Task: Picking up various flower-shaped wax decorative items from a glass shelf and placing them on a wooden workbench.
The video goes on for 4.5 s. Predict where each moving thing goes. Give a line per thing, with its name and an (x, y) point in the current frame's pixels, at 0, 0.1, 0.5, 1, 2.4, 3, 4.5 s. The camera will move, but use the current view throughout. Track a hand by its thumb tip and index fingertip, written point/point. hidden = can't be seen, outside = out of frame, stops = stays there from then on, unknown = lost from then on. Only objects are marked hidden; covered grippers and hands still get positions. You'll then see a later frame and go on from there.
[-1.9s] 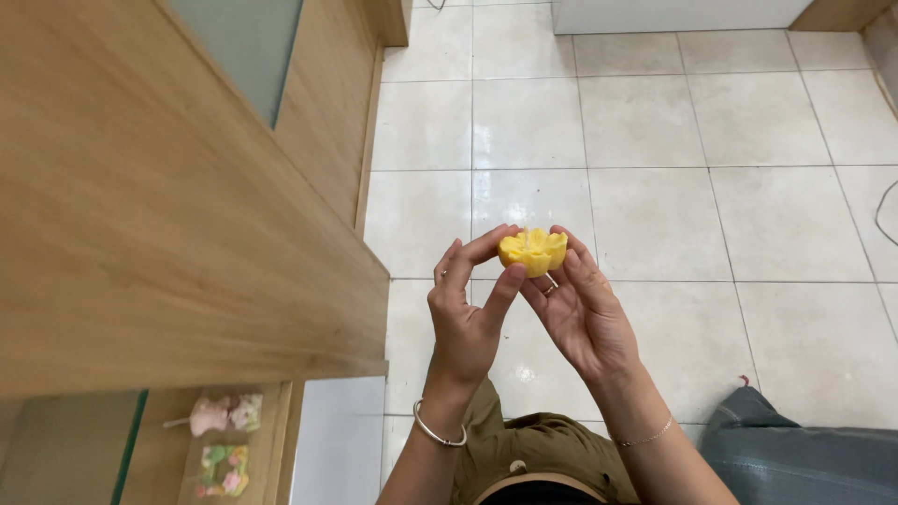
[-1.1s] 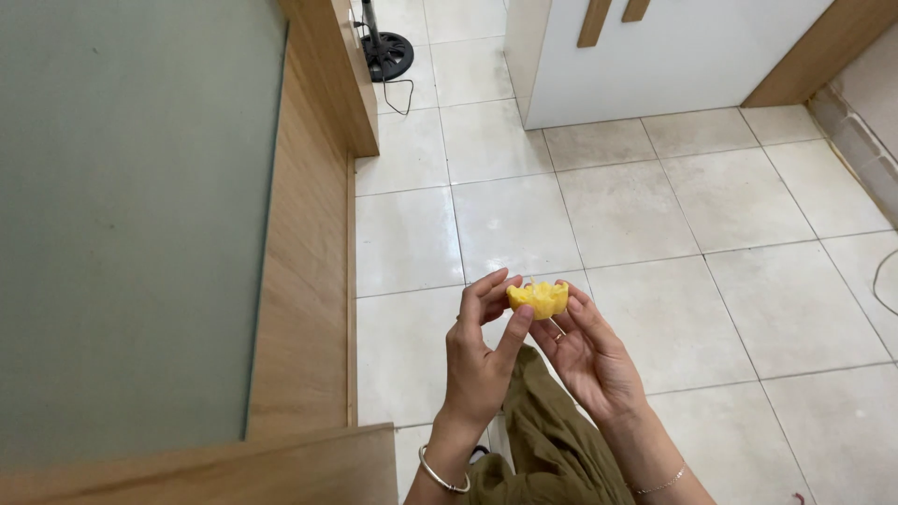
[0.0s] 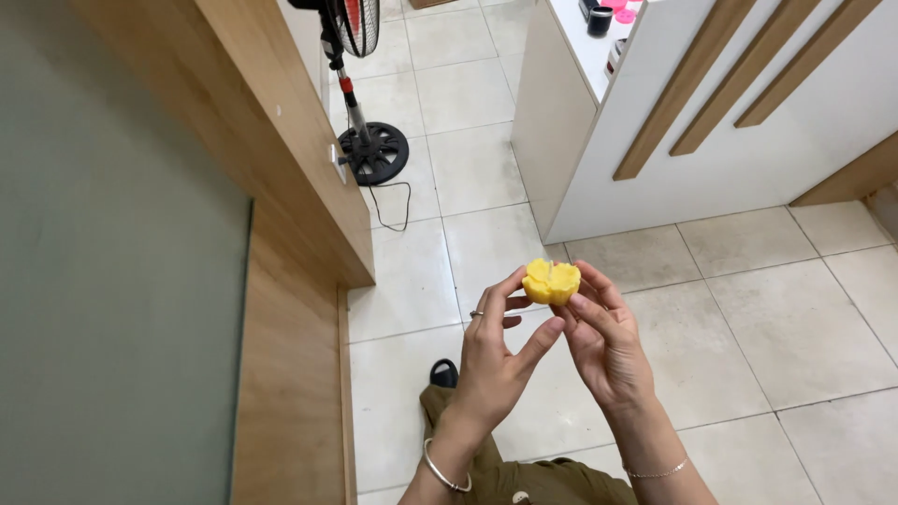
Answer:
yellow wax flower: (551, 282) (533, 222) (469, 88) outside outside outside outside
left hand: (563, 324)/(527, 270) (539, 261)/(511, 211) (460, 107)/(436, 68) outside outside outside outside
right hand: (577, 299)/(575, 265) (556, 242)/(558, 212) (490, 107)/(495, 82) outside outside outside outside

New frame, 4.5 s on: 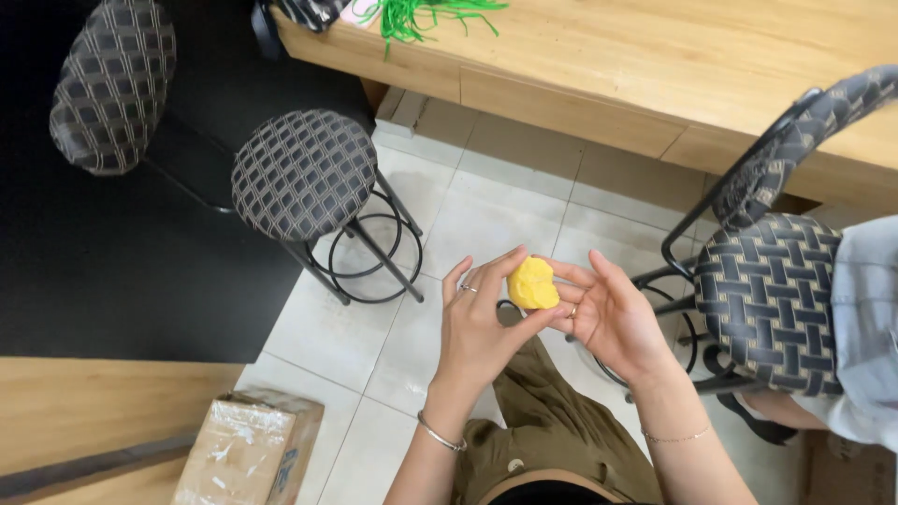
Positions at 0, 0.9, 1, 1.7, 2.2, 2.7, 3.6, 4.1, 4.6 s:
yellow wax flower: (533, 285) (550, 33) (553, 20) outside outside outside outside outside outside
left hand: (556, 313)/(520, 253) (524, 21)/(568, 40) (527, 13)/(568, 27) outside outside outside outside outside outside
right hand: (599, 252)/(535, 264) (623, 6)/(582, 16) outside/(587, 3) outside outside outside outside outside (559, 11)/outside

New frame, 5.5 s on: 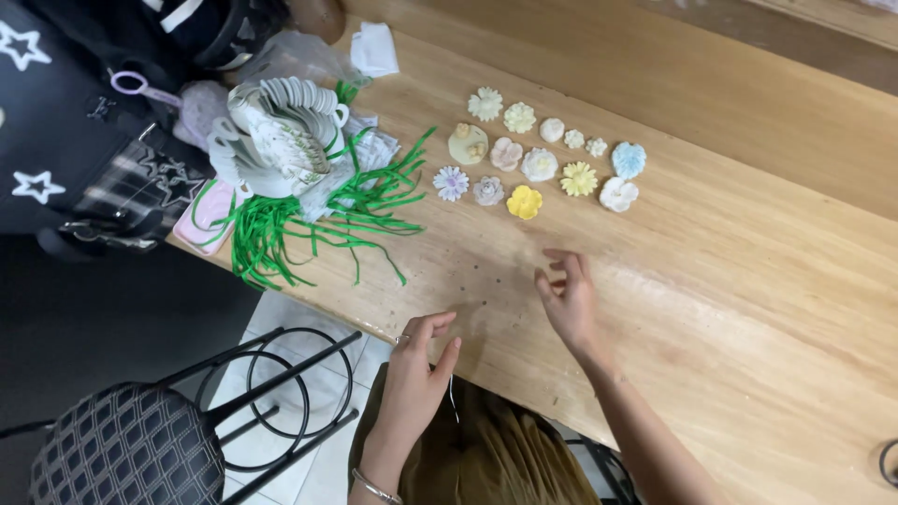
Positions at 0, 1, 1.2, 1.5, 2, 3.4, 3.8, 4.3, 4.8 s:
left hand: (457, 341)/(448, 317) outside outside outside outside outside outside outside outside
right hand: (538, 272)/(544, 254) outside outside outside outside outside outside outside outside

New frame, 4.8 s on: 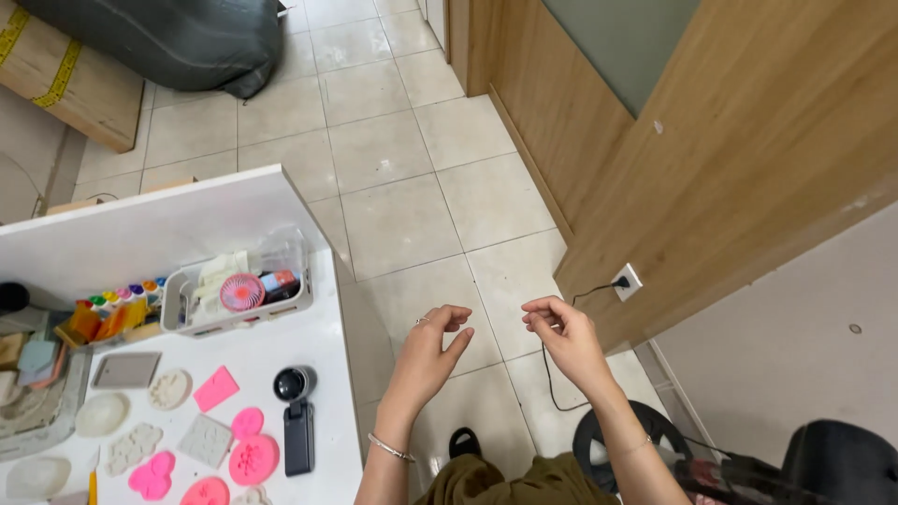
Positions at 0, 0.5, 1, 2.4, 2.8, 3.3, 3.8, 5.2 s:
left hand: (471, 330)/(466, 315) (442, 185)/(438, 181) (442, 73)/(438, 72) outside outside outside outside outside
right hand: (532, 317)/(523, 311) (489, 187)/(482, 183) (479, 72)/(474, 73) outside outside outside outside outside

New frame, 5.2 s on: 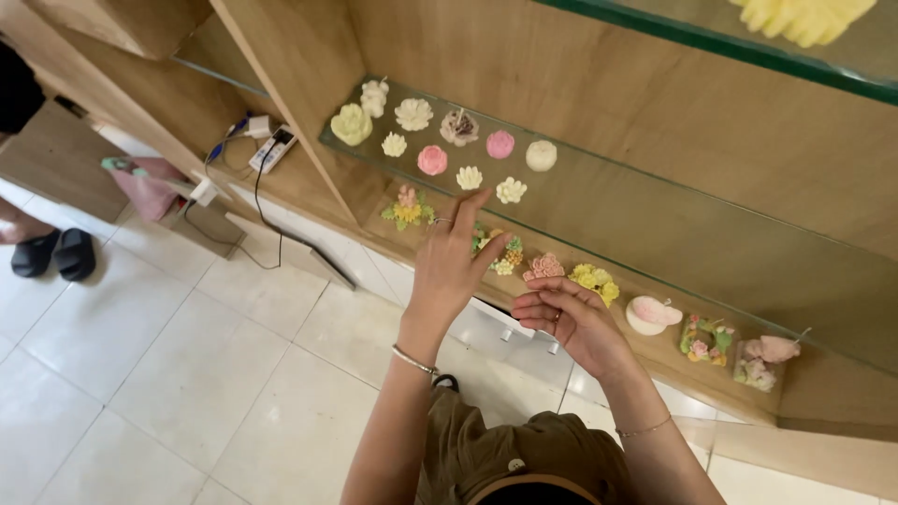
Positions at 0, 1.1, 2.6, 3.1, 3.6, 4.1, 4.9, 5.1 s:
small cream wax flower: (511, 189) (559, 222) outside outside outside hidden hidden hidden
left hand: (508, 236)/(486, 190) (557, 249)/(577, 206) outside outside outside unknown
right hand: (550, 291)/(532, 284) (591, 282)/(588, 255) outside outside outside outside unknown

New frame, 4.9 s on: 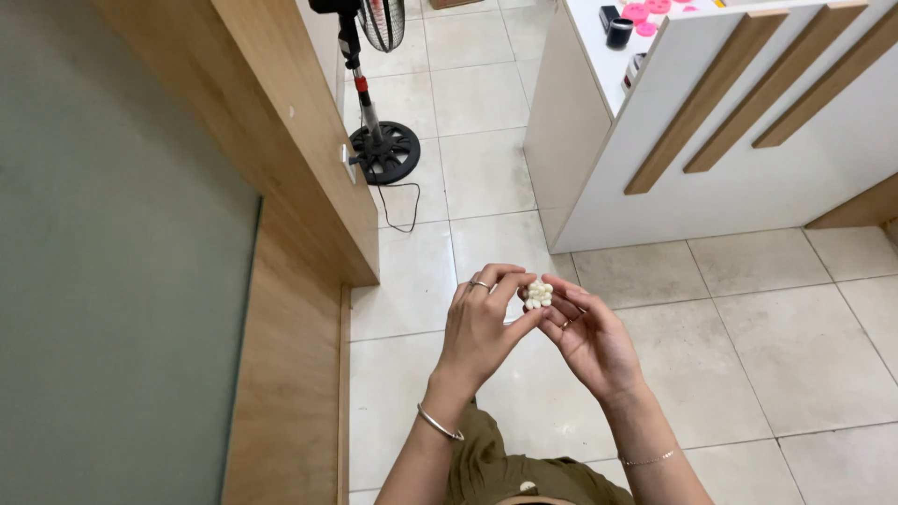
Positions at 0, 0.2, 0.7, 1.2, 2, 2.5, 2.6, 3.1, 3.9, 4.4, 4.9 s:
small cream wax flower: (539, 295) (503, 205) (475, 95) outside outside outside outside outside outside outside outside
left hand: (543, 312)/(529, 283) (507, 215)/(493, 190) (476, 92)/(466, 70) outside outside outside outside outside outside outside outside
right hand: (577, 289)/(546, 277) (539, 204)/(514, 200) (505, 97)/(483, 97) outside outside outside outside outside outside outside outside

